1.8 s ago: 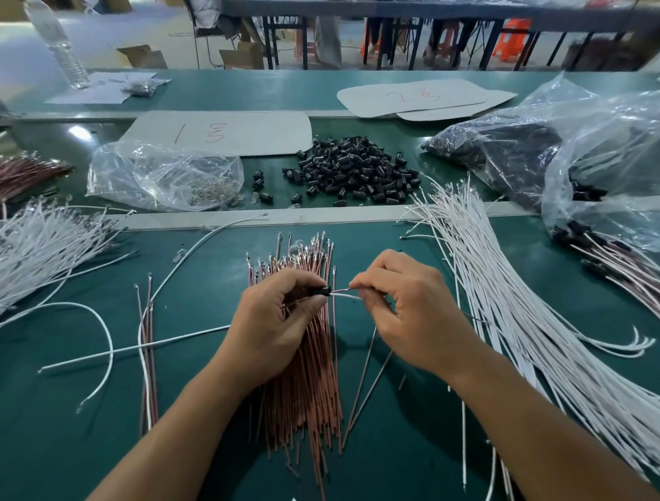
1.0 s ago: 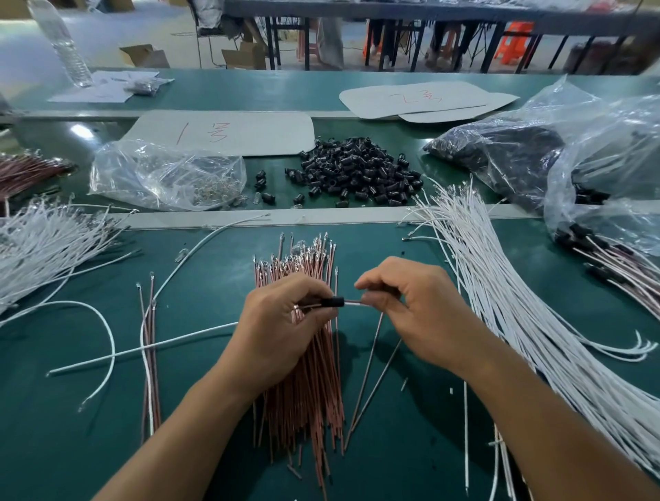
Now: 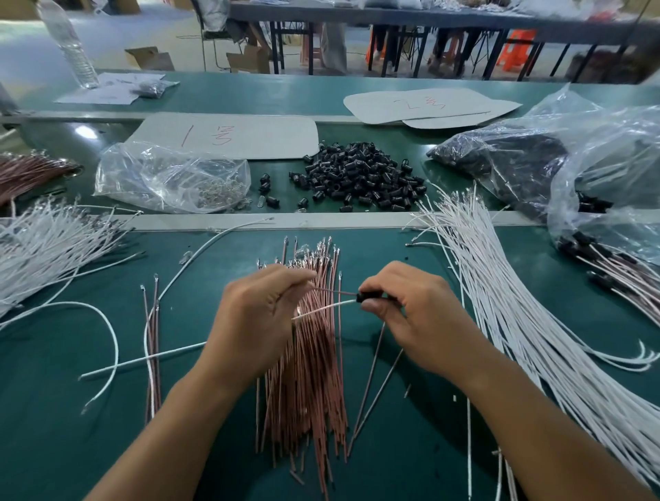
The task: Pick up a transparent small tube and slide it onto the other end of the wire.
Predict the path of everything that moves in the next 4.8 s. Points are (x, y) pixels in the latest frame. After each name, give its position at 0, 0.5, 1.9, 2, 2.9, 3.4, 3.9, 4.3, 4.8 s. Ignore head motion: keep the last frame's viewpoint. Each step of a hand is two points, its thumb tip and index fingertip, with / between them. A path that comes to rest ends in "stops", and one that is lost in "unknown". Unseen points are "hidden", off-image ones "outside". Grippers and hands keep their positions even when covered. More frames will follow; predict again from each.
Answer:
white wire: (304, 315) (203, 357) (172, 374) (168, 373) (150, 381) (185, 372) stops
black rubber sleeve: (369, 296) (332, 302) hidden hidden hidden hidden hidden hidden hidden
short brown wire: (335, 291) (214, 341) (215, 349) (209, 347) (199, 352) (226, 356) (216, 358) stops
left hand: (308, 286)/(315, 272) (327, 309)/(339, 286) (337, 303)/(342, 297) (329, 297)/(335, 289) (314, 287)/(314, 292) (335, 302)/(336, 306) (333, 303)/(339, 306) (335, 305)/(339, 308) (336, 308)/(340, 310)
right hand: (365, 300)/(359, 295) (359, 305)/(354, 289) (301, 205)/(293, 200) (301, 203)/(294, 204) (323, 232)/(321, 242) (347, 305)/(343, 299) stops

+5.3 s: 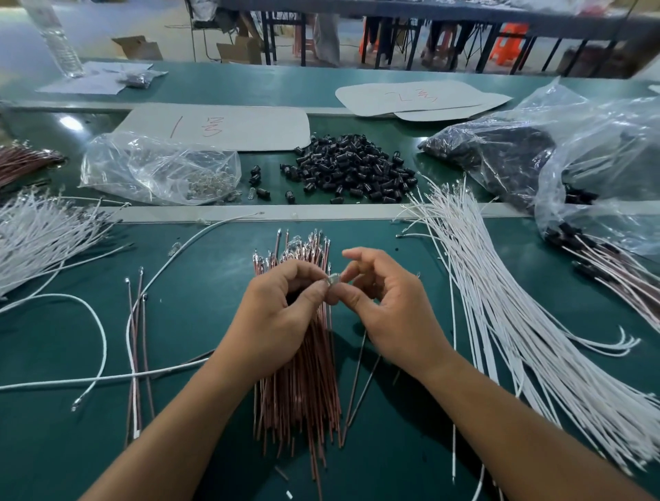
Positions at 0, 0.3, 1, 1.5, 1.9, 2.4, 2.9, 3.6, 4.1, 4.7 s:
white wire: (170, 369) (161, 382) (178, 397) (173, 404) (171, 406) (282, 397) (282, 399) (281, 400) (112, 417) (101, 398)
short brown wire: (204, 355) (177, 390) hidden hidden hidden hidden hidden hidden hidden (337, 289)
small transparent tube: (334, 278) (335, 271) (339, 259) (334, 257) (336, 258) (333, 256) (334, 258) (336, 263) hidden hidden
left hand: (323, 286)/(330, 284) (325, 280)/(333, 279) (335, 275)/(338, 266) (332, 272)/(336, 266) (333, 272)/(336, 266) (332, 272)/(334, 265) (332, 276)/(335, 266) (335, 281)/(341, 272) (335, 309)/(337, 313) (307, 305)/(322, 314)
right hand: (333, 285)/(336, 260) (335, 283)/(332, 279) (341, 276)/(339, 262) (337, 283)/(337, 268) (337, 284)/(344, 271) (336, 286)/(337, 270) (335, 283)/(334, 266) (332, 286)/(333, 275) (338, 313)/(332, 297) (360, 285)/(355, 279)

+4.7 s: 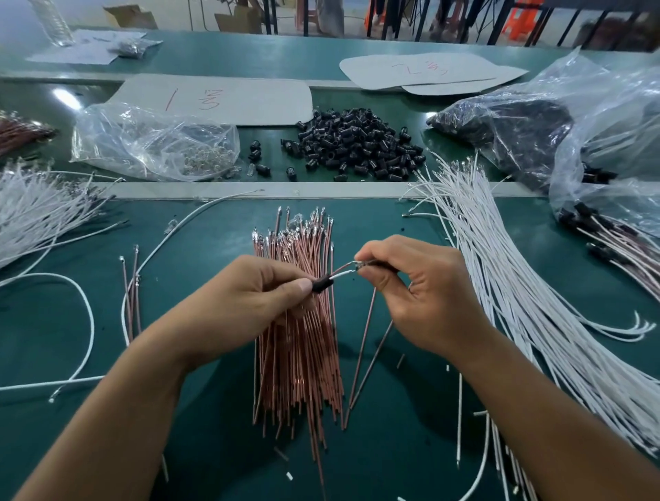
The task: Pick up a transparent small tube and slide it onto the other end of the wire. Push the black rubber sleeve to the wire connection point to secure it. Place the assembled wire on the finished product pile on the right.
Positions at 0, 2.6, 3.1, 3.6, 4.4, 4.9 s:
white wire: hidden hidden hidden (477, 259) (349, 381) (390, 252)
left hand: (309, 285)/(325, 295) (277, 257)/(276, 270) (279, 256)/(278, 264) (280, 257)/(279, 267) (303, 254)/(315, 239) (206, 222)/(212, 214)
right hand: (365, 265)/(360, 259) outside/(652, 154) (463, 280)/(446, 267) (463, 245)/(471, 242) (294, 334)/(289, 341) (496, 274)/(454, 270)

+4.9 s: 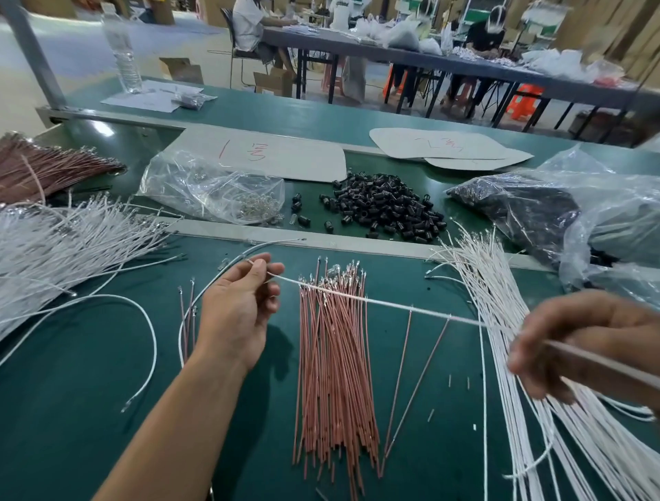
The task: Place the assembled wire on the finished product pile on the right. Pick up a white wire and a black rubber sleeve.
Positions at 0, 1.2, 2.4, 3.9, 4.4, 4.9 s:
white wire: (433, 313) (373, 390) (388, 441) (390, 330) (431, 358) (414, 443)
black rubber sleeve: hidden hidden (365, 315) (303, 271) (340, 291) (372, 315)
short brown wire: (419, 384) (419, 384) (419, 384) (458, 360) (438, 287) (394, 316)
left hand: (264, 266)/(272, 260) (333, 291)/(335, 278) (356, 313)/(366, 308) (296, 275)/(307, 272) (328, 291)/(347, 292) (360, 318)/(376, 310)
right hand: (528, 344)/(491, 336) (338, 280)/(339, 280) (397, 325)/(396, 330) (387, 442)/(379, 444) (449, 291)/(437, 285) (405, 315)/(399, 312)

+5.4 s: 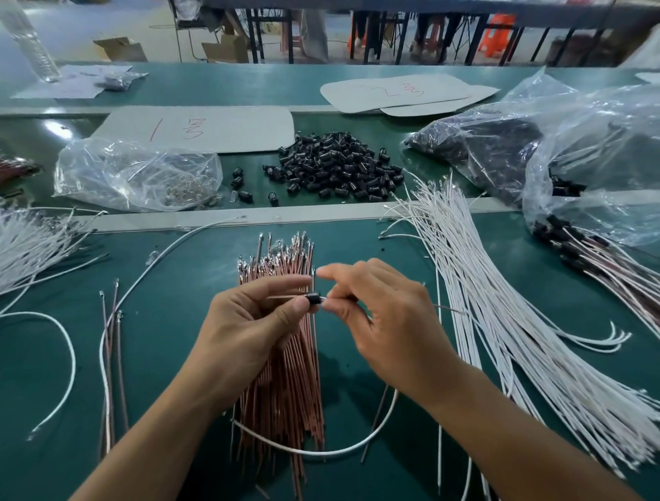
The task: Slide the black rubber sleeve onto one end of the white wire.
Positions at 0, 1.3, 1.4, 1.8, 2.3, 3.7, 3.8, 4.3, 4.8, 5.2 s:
white wire: (361, 442) (413, 385) (300, 252) (286, 294) (186, 346) (168, 363) (168, 364) (164, 371) (150, 368) (147, 370)
black rubber sleeve: (312, 299) (352, 275) (358, 260) (319, 288) (302, 304) (319, 306) (318, 305) (305, 312) hidden hidden
short brown wire: (328, 299) (291, 271) (264, 254) (229, 299) (176, 333) (182, 353) (182, 354) (181, 359) (185, 351) (193, 352)
left hand: (306, 306)/(312, 285) (228, 259)/(236, 260) (180, 240)/(184, 243) (184, 265)/(145, 247) (311, 309)/(313, 302) (306, 314)/(308, 323) (306, 312)/(312, 317) (323, 315)/(322, 299) (311, 307)/(316, 307) (316, 319)/(332, 310)
right hand: (328, 292)/(325, 267) (350, 279)/(346, 271) (375, 260)/(368, 255) (369, 276)/(365, 278) (325, 304)/(313, 284) (325, 307)/(322, 266) (323, 307)/(322, 267) (322, 306)/(312, 291) (325, 251)/(322, 253) (190, 218)/(180, 210)

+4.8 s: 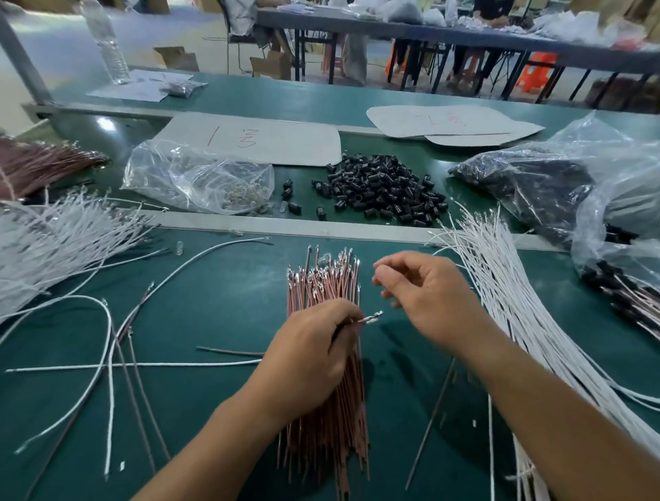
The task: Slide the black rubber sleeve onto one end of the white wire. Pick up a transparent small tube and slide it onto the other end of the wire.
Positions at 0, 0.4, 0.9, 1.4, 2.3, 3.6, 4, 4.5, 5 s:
white wire: (206, 365) (198, 366) (183, 369) (211, 370) (207, 367) (213, 384) (220, 384) (222, 391) (222, 393)
short brown wire: (235, 352) (235, 353) (223, 359) (225, 361) (226, 360) (230, 382) (341, 359) (343, 368) (342, 369)
small transparent tube: hidden hidden hidden (361, 318) (367, 322) (361, 290) stops
left hand: (359, 324)/(364, 325) (362, 337)/(377, 330) (354, 318)/(354, 323) (354, 322)/(359, 325) (355, 320)/(364, 326) (355, 303)/(361, 306) (352, 300)/(361, 303) (357, 304)/(363, 304) (356, 303)/(365, 304)
right hand: (375, 271)/(371, 273) (243, 224)/(233, 215) (286, 203)/(288, 214) (371, 318)/(361, 318) (373, 319)/(366, 318) (356, 320)/(355, 312) (371, 302)/(370, 297) (368, 309)/(371, 295) (363, 310)/(367, 296)

